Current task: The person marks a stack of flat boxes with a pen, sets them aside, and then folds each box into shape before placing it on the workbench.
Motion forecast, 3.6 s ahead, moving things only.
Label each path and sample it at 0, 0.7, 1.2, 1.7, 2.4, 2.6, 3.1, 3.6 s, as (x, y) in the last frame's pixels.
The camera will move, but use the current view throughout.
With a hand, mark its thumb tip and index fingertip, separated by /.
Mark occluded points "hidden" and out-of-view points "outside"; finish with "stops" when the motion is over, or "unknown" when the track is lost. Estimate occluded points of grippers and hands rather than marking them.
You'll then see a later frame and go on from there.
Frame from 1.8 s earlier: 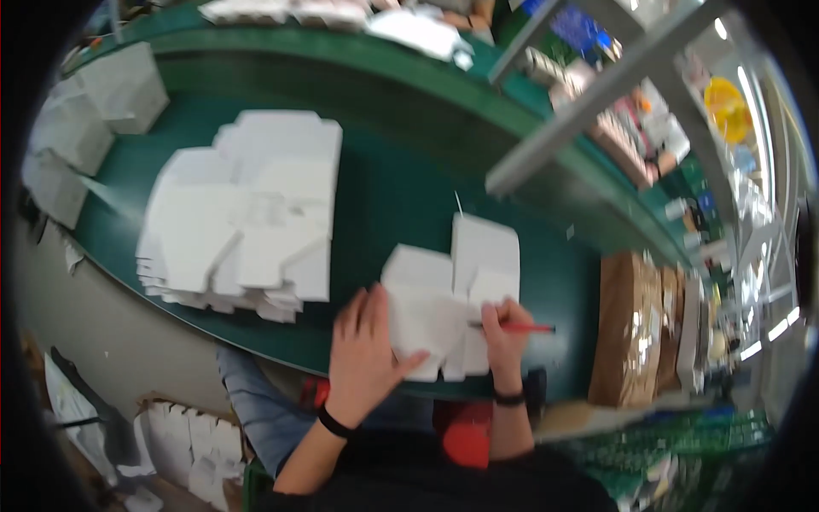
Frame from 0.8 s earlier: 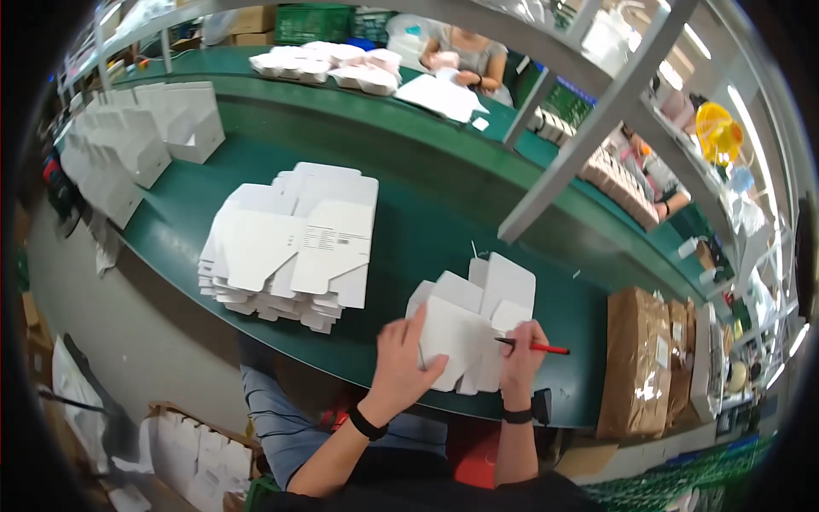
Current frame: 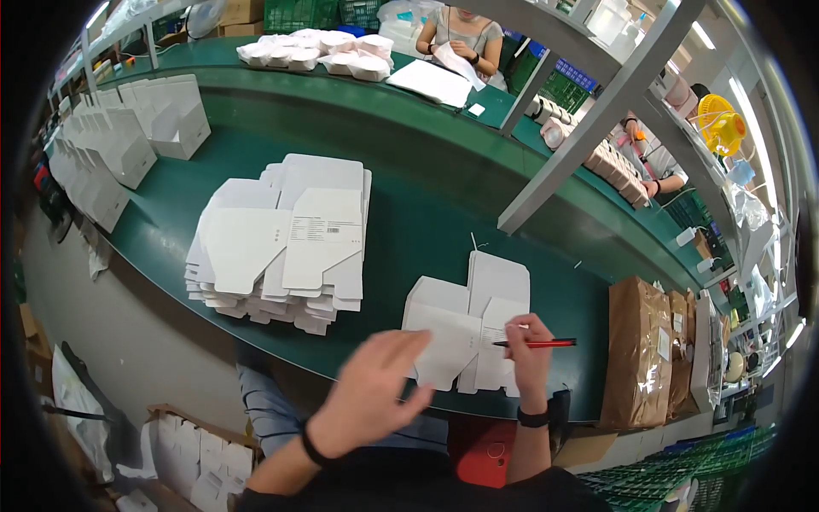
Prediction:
red pen: (537, 343) (511, 353) (532, 341) (532, 339) (507, 340) (521, 336) (557, 349) (511, 340)
flat white box: (471, 328) (471, 328) (480, 319) (306, 240) (306, 240) (306, 240) hidden hidden
flat white box: hidden hidden hidden (468, 316) (468, 316) (469, 315) (326, 211) (305, 232)
left hand: (412, 380)/(407, 326) (434, 369)/(403, 317) (439, 346)/(416, 303) (249, 271)/(234, 226) (417, 346)/(400, 304) (424, 344)/(405, 300) (254, 253)/(231, 210) (419, 356)/(405, 323)
right hand: (516, 324)/(517, 331) (487, 333)/(501, 351) (516, 320)/(526, 342) (507, 317)/(519, 340) (486, 321)/(498, 340) (500, 317)/(510, 338) (541, 324)/(550, 345) (488, 320)/(499, 340)

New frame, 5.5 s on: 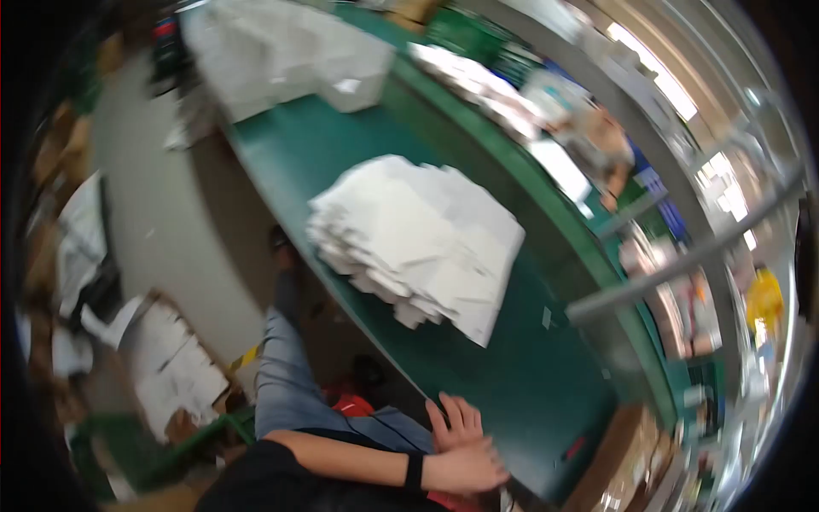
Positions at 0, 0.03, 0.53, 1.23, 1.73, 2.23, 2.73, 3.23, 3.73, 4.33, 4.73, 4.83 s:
left hand: (494, 480)/(510, 459) (495, 488)/(506, 470) (446, 501)/(452, 476) (420, 490)/(431, 468) (415, 493)/(430, 468) (400, 475)/(415, 453) (352, 378)/(352, 377) (325, 351)/(328, 353) (334, 355)/(337, 357) (321, 339)/(325, 340) (330, 342)/(333, 344) (333, 345)/(336, 347)
right hand: (435, 420)/(429, 403) (429, 428)/(421, 411) (375, 460)/(355, 444) (369, 465)/(362, 440) (360, 457)/(354, 431) (356, 446)/(349, 420) unknown

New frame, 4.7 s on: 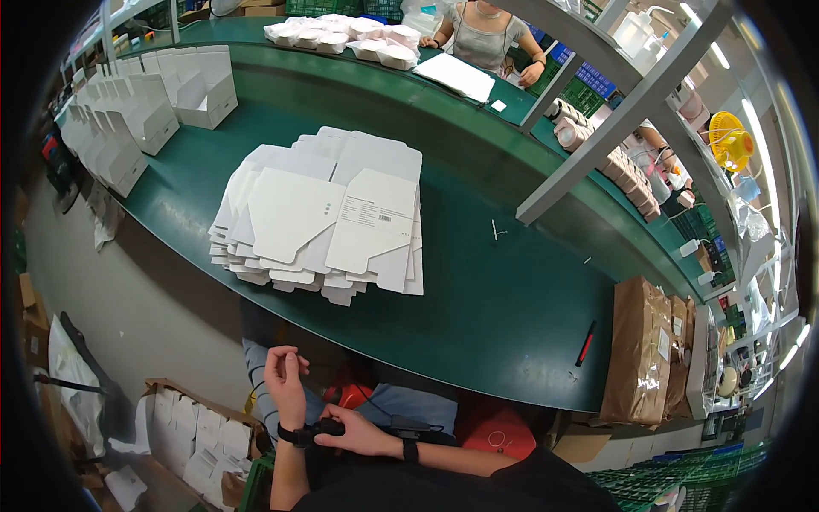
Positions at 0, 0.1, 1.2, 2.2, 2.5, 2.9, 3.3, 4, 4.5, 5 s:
stack of flat white boxes: (321, 215) (321, 215) (321, 215) (320, 221) (389, 242) (460, 290) (543, 315) stops
white cardboard box: (335, 207) (335, 207) (335, 207) (336, 201) (404, 232) (473, 272) (497, 267) (529, 342) (250, 358) (297, 329)
left hand: (291, 353)/(296, 353) (295, 354)/(300, 355) (293, 350)/(298, 349) (248, 195)/(260, 200) (326, 238)/(320, 208) (386, 265)/(385, 231) (345, 311)/(358, 276) (345, 360)/(385, 330) (277, 416)/(309, 360) (265, 388)/(273, 346)
right hand: (317, 439)/(321, 426) (316, 439)/(319, 426) (316, 442)/(316, 425) (393, 226)/(382, 219) (454, 274)/(447, 260) (509, 340)/(506, 325) (501, 278)/(532, 242) (547, 330)/(552, 297) (313, 416)/(303, 375) (335, 423)/(369, 323)

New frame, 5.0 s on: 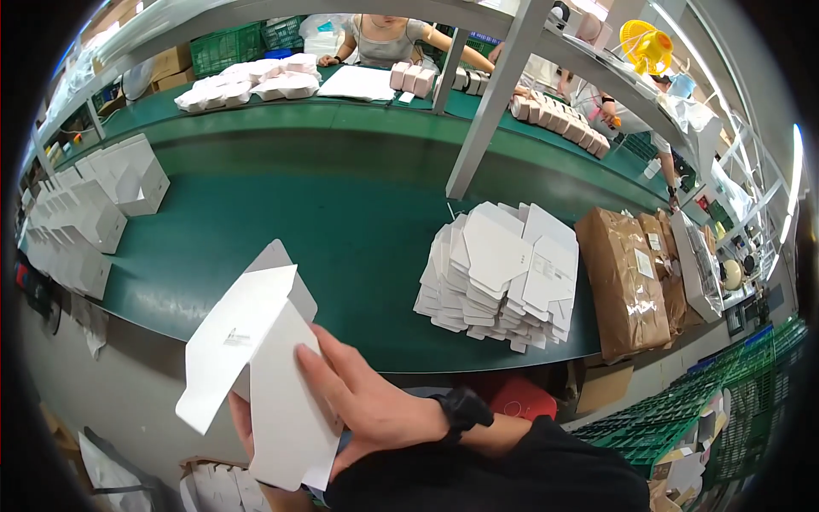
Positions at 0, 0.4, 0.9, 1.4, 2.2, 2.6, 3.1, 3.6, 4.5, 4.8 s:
white cardboard box: (262, 365) (291, 359) (277, 355) (303, 349) (297, 271) (194, 256) (177, 255) stops
white cardboard box: (518, 253) (518, 253) (518, 253) (518, 253) (509, 253) (514, 246) (283, 363) (269, 373) (259, 366) (247, 343)
left hand: (265, 429)/(263, 389) (286, 389)/(223, 345) (311, 393)/(296, 372) (343, 422)/(329, 371) (296, 323)/(284, 312) (200, 303)/(185, 291) (253, 378)/(287, 329) (285, 382)/(263, 343) (339, 385)/(322, 348) (350, 389)/(325, 353)
right hand: (314, 436)/(303, 339) (330, 398)/(322, 315) (341, 418)/(314, 308) (336, 342)/(330, 286) (466, 263)/(460, 228) (505, 263)/(515, 216) (399, 327)/(376, 294) (315, 383)/(308, 330) (336, 366)/(333, 307) (341, 384)/(327, 290)

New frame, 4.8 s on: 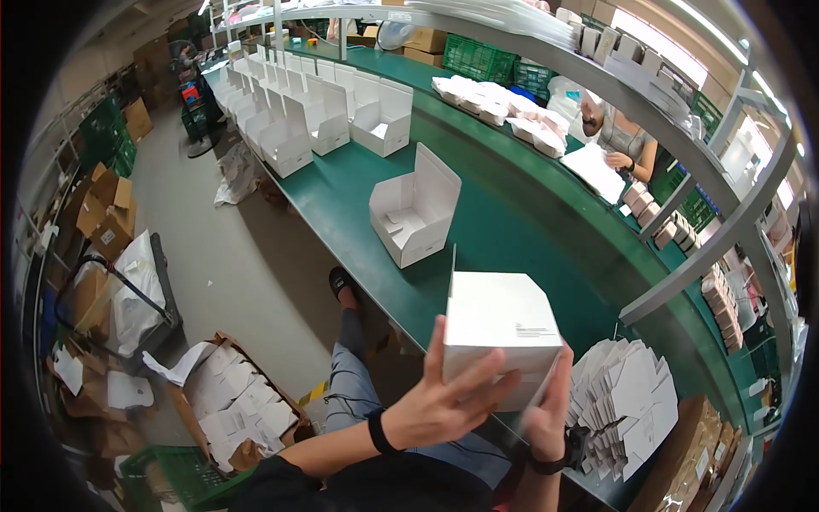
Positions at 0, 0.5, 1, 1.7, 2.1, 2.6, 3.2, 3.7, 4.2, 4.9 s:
white cardboard box: (416, 210) (416, 210) (415, 204) (417, 139) (428, 139) stops
white cardboard box: (499, 335) (478, 366) (491, 269) (465, 165) stops
white cardboard box: (644, 399) (644, 399) (644, 399) (642, 382) (645, 404) (471, 359) (479, 356) (464, 340) (492, 356) (478, 278)
left hand: (484, 413)/(515, 377) (461, 437)/(514, 404) (423, 260)/(415, 217) (439, 167)/(438, 134) (477, 400)/(506, 356) (394, 376)/(435, 345) (447, 383)/(428, 328) (458, 399)/(471, 348) (453, 422)/(515, 397) (425, 328)/(432, 310)
right hand: (511, 406)/(540, 335) (510, 375)/(533, 336) (465, 327)/(461, 296) (632, 399)/(648, 373) (644, 405)/(669, 379) (490, 408)/(494, 379) (473, 398)/(526, 354) (495, 398)/(532, 342) (514, 382)/(530, 339) (444, 350)/(441, 315)

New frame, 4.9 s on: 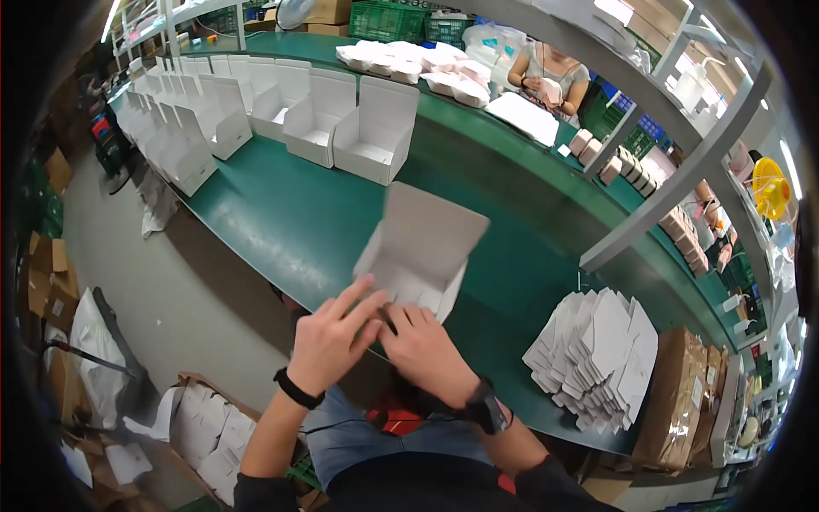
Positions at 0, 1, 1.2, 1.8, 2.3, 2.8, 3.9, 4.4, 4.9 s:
white cardboard box: (420, 259) (297, 154) stops
white cardboard box: (621, 346) (532, 356) (438, 333) (448, 350) (481, 356) (469, 346) (421, 288) (250, 202) (234, 205)
flat white box: hidden hidden (630, 352) (630, 352) (630, 352) (630, 352) (630, 352) (623, 335) (644, 349)
left hand: (372, 333)/(375, 313) (412, 382)/(414, 330) (343, 388)/(365, 336) (372, 376)/(376, 346) (474, 408)/(493, 367) (459, 448)/(512, 391) (392, 343)/(392, 323) (227, 221)/(227, 215) (329, 326)/(316, 296)
right hand: (400, 350)/(387, 313) (568, 383)/(590, 334) (460, 415)/(465, 362) (434, 417)/(490, 345) (471, 410)/(525, 342) (509, 382)/(523, 322) (421, 366)/(393, 349) (598, 344)/(615, 312) (633, 339)/(659, 299)

